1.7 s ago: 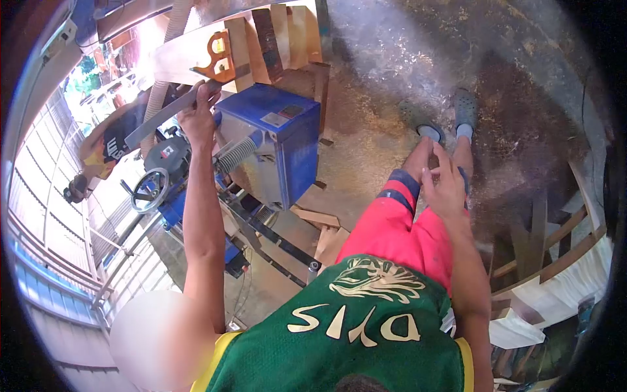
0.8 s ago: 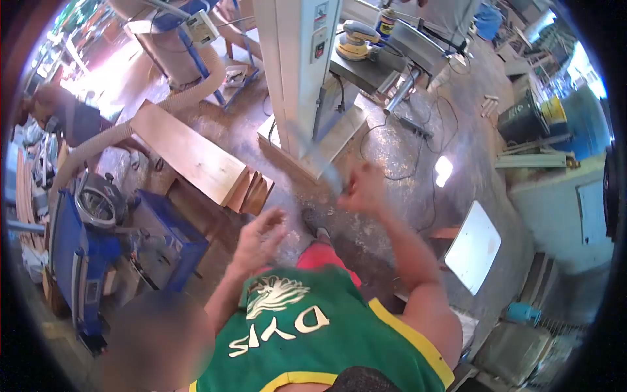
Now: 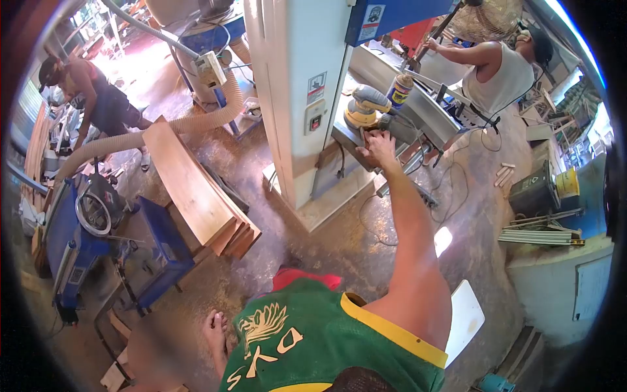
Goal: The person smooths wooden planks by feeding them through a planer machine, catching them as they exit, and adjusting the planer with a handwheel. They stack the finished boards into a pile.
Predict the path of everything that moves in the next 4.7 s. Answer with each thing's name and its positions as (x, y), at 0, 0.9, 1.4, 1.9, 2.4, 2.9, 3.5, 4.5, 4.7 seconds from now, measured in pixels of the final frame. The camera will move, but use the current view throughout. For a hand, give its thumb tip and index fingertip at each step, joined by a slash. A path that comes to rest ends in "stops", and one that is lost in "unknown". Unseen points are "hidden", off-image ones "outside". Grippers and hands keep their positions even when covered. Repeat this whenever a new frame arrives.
left hand: (217, 314)/(216, 310) (194, 293)/(191, 285) (193, 300)/(188, 289) outside (148, 361)/(142, 361) (166, 358)/(169, 369) (170, 360)/(173, 371) (166, 360)/(169, 371) (165, 359)/(168, 369)
right hand: (360, 150)/(366, 133) (358, 149)/(361, 137) (358, 143)/(361, 130) (307, 210)/(314, 196) (137, 270)/(122, 258) (85, 195)/(77, 186) (81, 189)/(79, 187) (82, 189)/(81, 184) (84, 186)/(84, 182)

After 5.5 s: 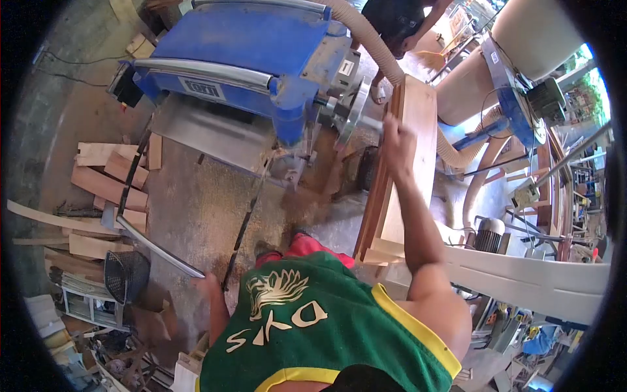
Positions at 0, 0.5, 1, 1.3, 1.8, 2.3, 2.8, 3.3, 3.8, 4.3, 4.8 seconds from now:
short reddish wooden plank: hidden outside (433, 88) (429, 114) (425, 126) (427, 122) (424, 141) (443, 223) (199, 285) (167, 222) (191, 178)
left hand: (205, 271)/(195, 277) (196, 257)/(174, 263) (192, 261)/(171, 264) (214, 262)/(191, 260) (275, 230)/(266, 214) (359, 203)/(349, 185) (360, 227)/(356, 204) (309, 291)/(323, 249) (166, 341)/(157, 346) (133, 285)/(133, 270) (163, 220)/(168, 215)
right hand: (387, 118)/(382, 133) (396, 80)/(390, 94) (435, 106)/(445, 127) (420, 136)/(451, 142) (450, 151)/(454, 156) (426, 152)/(443, 155) (428, 173)/(429, 180) (427, 283)/(430, 274) (175, 272)/(150, 237) (181, 219)/(189, 211) (204, 189)/(217, 183)

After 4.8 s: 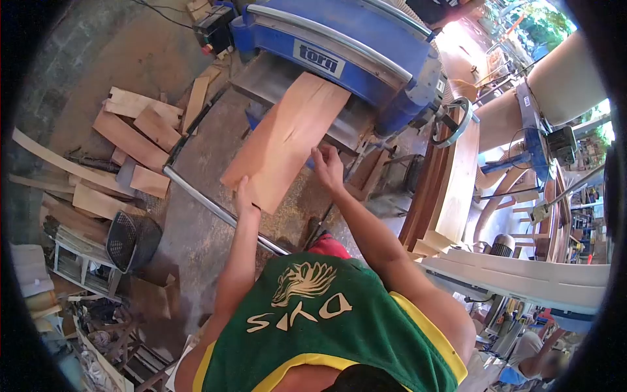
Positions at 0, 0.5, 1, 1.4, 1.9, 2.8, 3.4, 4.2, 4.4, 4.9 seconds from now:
short reddish wooden plank: (286, 140) (298, 123) (304, 117) (309, 109) (313, 105) (371, 111) (371, 111) hidden hidden hidden
long pale plank with a brown patch: (460, 181) (460, 181) (460, 181) (460, 181) (460, 181) (466, 180) (434, 209) (421, 217) (434, 242) (443, 246)
left hand: (245, 177)/(245, 174) (268, 141)/(271, 145) (275, 128)/(279, 136) (282, 116)/(286, 129) (293, 106)/(285, 125) (442, 220)/(425, 213) (398, 254)/(385, 243) (403, 274)/(391, 251) (426, 303)/(431, 289) (418, 312)/(424, 301)
right hand: (313, 152)/(323, 151) (317, 180)/(329, 168) (315, 183)/(325, 169) (350, 229)/(364, 214) (425, 272)/(439, 270) (459, 232)/(458, 238) (438, 223)/(428, 228) (451, 200)/(438, 190) (437, 200)/(427, 189) (448, 210)/(440, 198)

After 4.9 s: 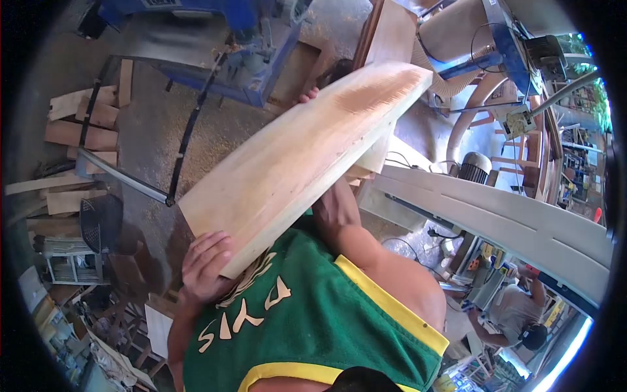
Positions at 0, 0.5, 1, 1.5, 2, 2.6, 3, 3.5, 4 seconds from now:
long pale plank with a brown patch: (304, 162) (233, 123) (57, 176) (81, 212) (85, 186) (104, 132) (118, 115) (108, 113) (118, 105)
left hand: (236, 265)/(225, 251) (113, 220)/(121, 205) (71, 298)/(64, 276) (96, 301)/(99, 284) (87, 279)/(94, 260) (97, 207)/(106, 194) (108, 185)/(115, 186) (100, 173)/(109, 175) (111, 158)/(113, 167)
right hand: (340, 109)/(321, 93) (276, 135)/(288, 116) (62, 148)/(55, 140) (78, 161)/(69, 164) (90, 144)/(80, 148) (171, 150)/(182, 141) (182, 162)/(201, 149) (205, 170)/(229, 159) (223, 191)/(251, 184)

